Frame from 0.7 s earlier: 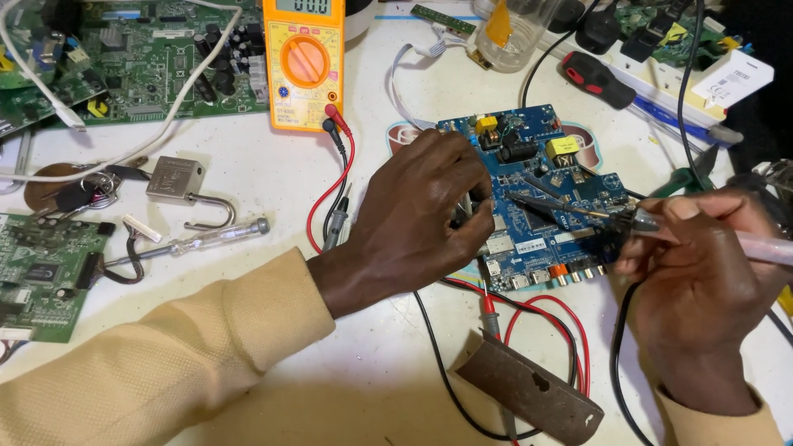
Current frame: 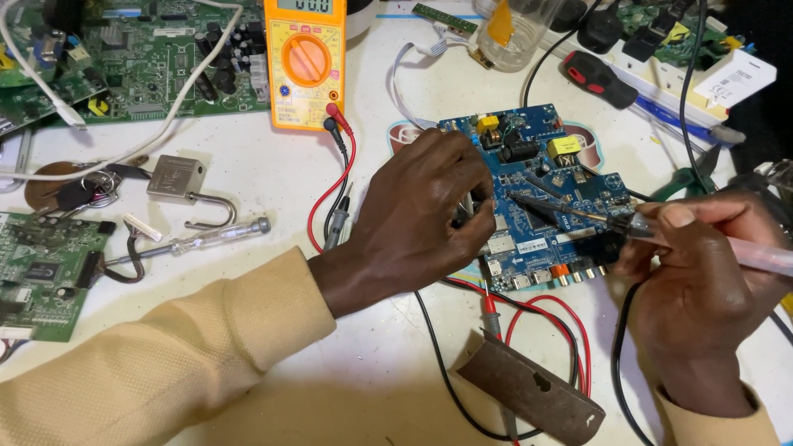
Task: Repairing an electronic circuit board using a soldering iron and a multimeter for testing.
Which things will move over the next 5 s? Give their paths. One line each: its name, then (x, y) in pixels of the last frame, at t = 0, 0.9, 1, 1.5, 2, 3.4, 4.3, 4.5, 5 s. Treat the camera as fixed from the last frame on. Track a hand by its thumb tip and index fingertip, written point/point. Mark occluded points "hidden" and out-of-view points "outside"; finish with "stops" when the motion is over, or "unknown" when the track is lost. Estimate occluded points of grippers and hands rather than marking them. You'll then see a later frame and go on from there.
soldering iron with translucent pink handle: (672, 235) (648, 270) (638, 278) (627, 295) (656, 254) (666, 240) (741, 245) outside outside
blue circuit board: (533, 201) (533, 201) (532, 201) (530, 199) (531, 199) (531, 197) (537, 197) (542, 197) (454, 170)
left hand: (490, 204)/(482, 200) (492, 205)/(483, 202) (492, 204)/(483, 202) (490, 205)/(481, 202) (490, 205)/(481, 202) (490, 204)/(482, 200) (492, 205)/(487, 197) (491, 205)/(491, 201) (410, 159)/(391, 165)
right hand: (676, 217)/(673, 223) (633, 235)/(635, 229) (623, 246)/(623, 234) (607, 270)/(605, 251) (656, 233)/(655, 236) (673, 227)/(666, 230) outside/(770, 241) outside outside

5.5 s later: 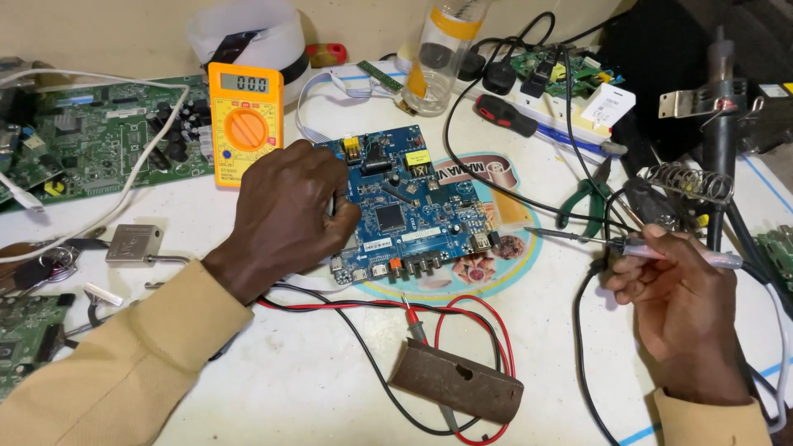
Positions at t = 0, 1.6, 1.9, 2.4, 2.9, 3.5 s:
soldering iron with translucent pink handle: (638, 248) (777, 207) (774, 206) (751, 209) (765, 207) (765, 207)
left hand: (348, 202)/(329, 202) (356, 164)/(363, 152) (354, 162)/(354, 152) (348, 155)/(348, 144) stops
right hand: (655, 233)/(651, 246) outside (791, 189)/(777, 203) (689, 226)/(741, 228) (548, 228)/(536, 214) (533, 230)/(525, 220)

